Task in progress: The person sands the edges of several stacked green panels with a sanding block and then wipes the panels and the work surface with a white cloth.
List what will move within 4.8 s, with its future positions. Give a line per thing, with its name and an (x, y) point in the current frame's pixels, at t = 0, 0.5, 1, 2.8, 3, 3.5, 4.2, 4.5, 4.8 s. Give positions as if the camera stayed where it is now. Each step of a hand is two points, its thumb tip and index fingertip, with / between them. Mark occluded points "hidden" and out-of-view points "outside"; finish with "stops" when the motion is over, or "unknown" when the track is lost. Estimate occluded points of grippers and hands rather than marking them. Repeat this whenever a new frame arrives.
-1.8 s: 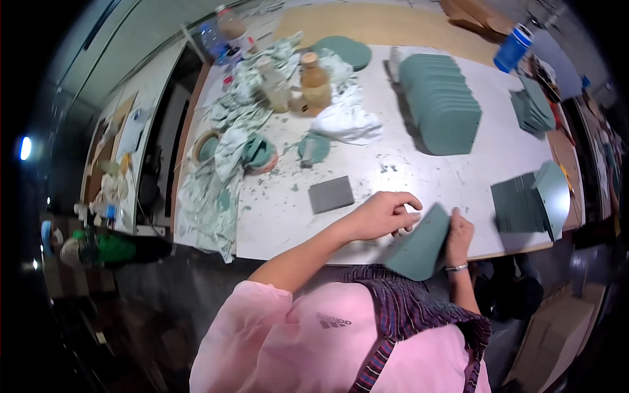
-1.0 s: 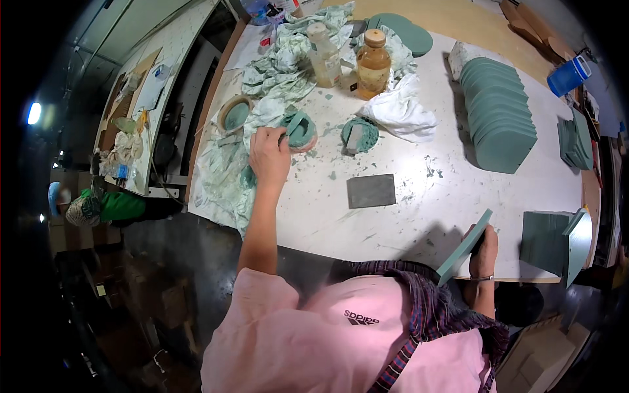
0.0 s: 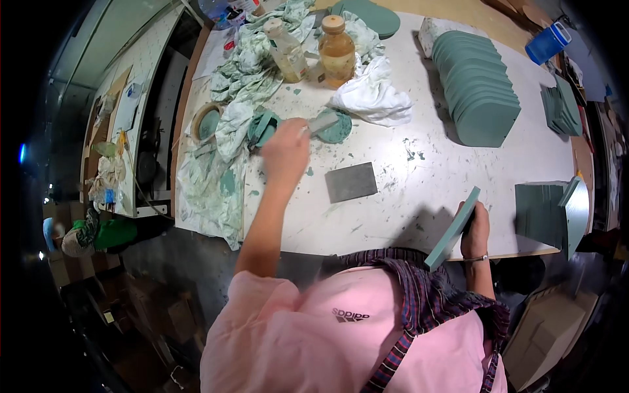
green arched panel: (453, 229) (456, 234) (445, 233) (459, 230) (463, 230) (457, 234) (453, 244) (442, 254) (442, 256)
putty-covered scraper blade: (261, 126) (261, 130) (309, 146) (321, 137) (320, 138) (320, 139) (374, 151) (434, 198) (435, 207)
left hand: (303, 135)/(302, 123) (257, 151)/(254, 140) (294, 152)/(296, 146) (312, 143)/(314, 145) (310, 144)/(311, 146) (312, 145)/(313, 148) (349, 154)/(360, 146) (408, 192)/(423, 180) (408, 196)/(427, 190)
right hand: (478, 200)/(464, 210) (477, 198)/(465, 211) (479, 199)/(462, 203) (491, 204)/(476, 208) (495, 204)/(479, 209) (489, 204)/(471, 210) (487, 201)/(466, 210) (468, 215)/(466, 224) (469, 216)/(466, 224)

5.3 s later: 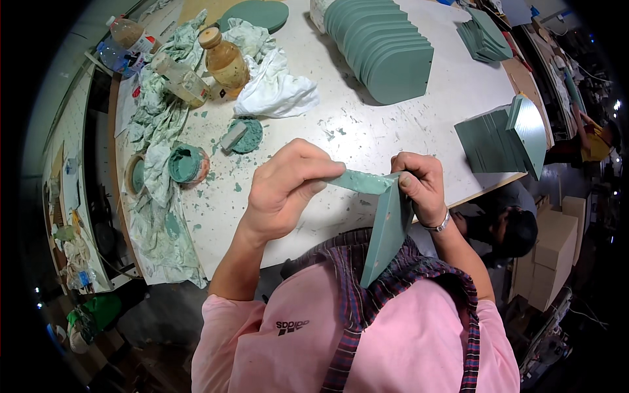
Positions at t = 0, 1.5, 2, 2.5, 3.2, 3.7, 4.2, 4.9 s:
green arched panel: (386, 228) (387, 228) (390, 229) (392, 229) (390, 227) (386, 186) (380, 191) (376, 202)
putty-covered scraper blade: (356, 181) (362, 170) (366, 170) (367, 167) (372, 165) (339, 144) (361, 166) (370, 171)
left hand: (322, 180)/(339, 164) (332, 164)/(344, 166) (338, 163)/(349, 166) (340, 159)/(349, 164) (343, 157)/(352, 162) (311, 150)/(321, 146) (334, 164)/(342, 163) (345, 167)/(351, 170)
right hand: (396, 178)/(401, 184) (400, 177)/(400, 186) (408, 179)/(401, 187) (413, 180)/(403, 187) (410, 177)/(404, 185) (413, 161)/(422, 167) (401, 175)/(416, 173) (406, 182)/(412, 180)

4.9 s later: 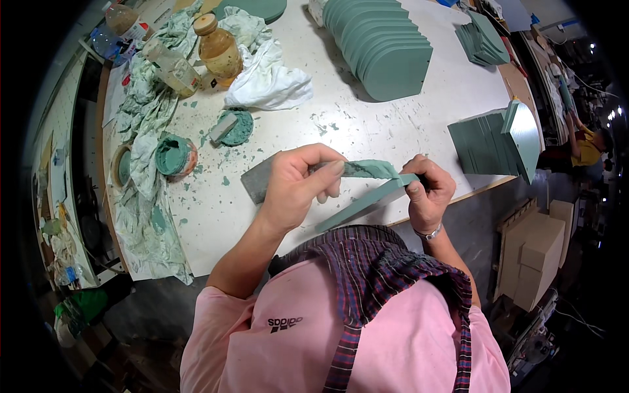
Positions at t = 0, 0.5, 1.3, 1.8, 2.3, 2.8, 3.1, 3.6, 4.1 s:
green arched panel: (369, 200) (370, 202) (381, 176) (371, 164) (396, 91) (408, 75) (403, 77) stops
putty-covered scraper blade: (366, 169) (367, 172) (230, 146) stops
left hand: (341, 164)/(346, 167) (342, 166)/(347, 169) (220, 159)/(215, 154) (334, 168)/(335, 163) (393, 73)/(380, 73) (399, 72)/(401, 62) (382, 124)/(380, 116) (475, 109)/(462, 109) (491, 92)/(475, 102)
right hand: (402, 182)/(407, 179) (402, 184)/(406, 181) (423, 149)/(417, 162) (421, 147)/(405, 147) (396, 142)/(395, 132) (388, 113)/(389, 104) (414, 150)/(406, 143) (524, 181)/(507, 168) (526, 161)/(506, 152)

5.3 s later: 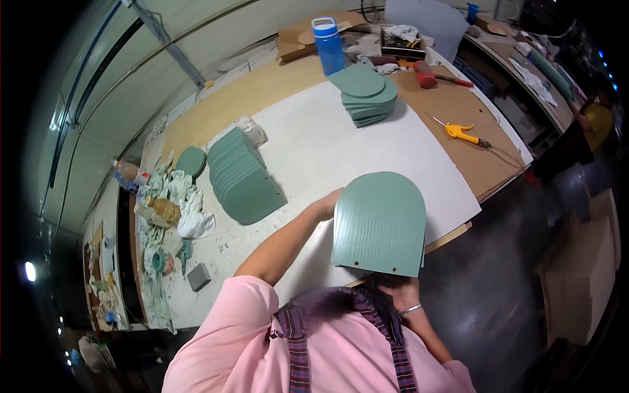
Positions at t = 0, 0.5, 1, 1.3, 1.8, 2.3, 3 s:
stack of green arched panels: (379, 226) (388, 251) (353, 250) (321, 250) (282, 240) (295, 243) (291, 245)
left hand: (363, 193)/(367, 196) (352, 214)/(350, 212) (300, 251)/(307, 231) (297, 291)/(291, 261) (305, 291)/(288, 275) (304, 293)/(285, 281) (254, 265)/(241, 252)
right hand: (406, 266)/(396, 262) (412, 252)/(402, 249) (389, 228)/(391, 225) (315, 218)/(323, 193) (257, 198)/(249, 180) (326, 238)/(326, 214) (317, 258)/(323, 218)

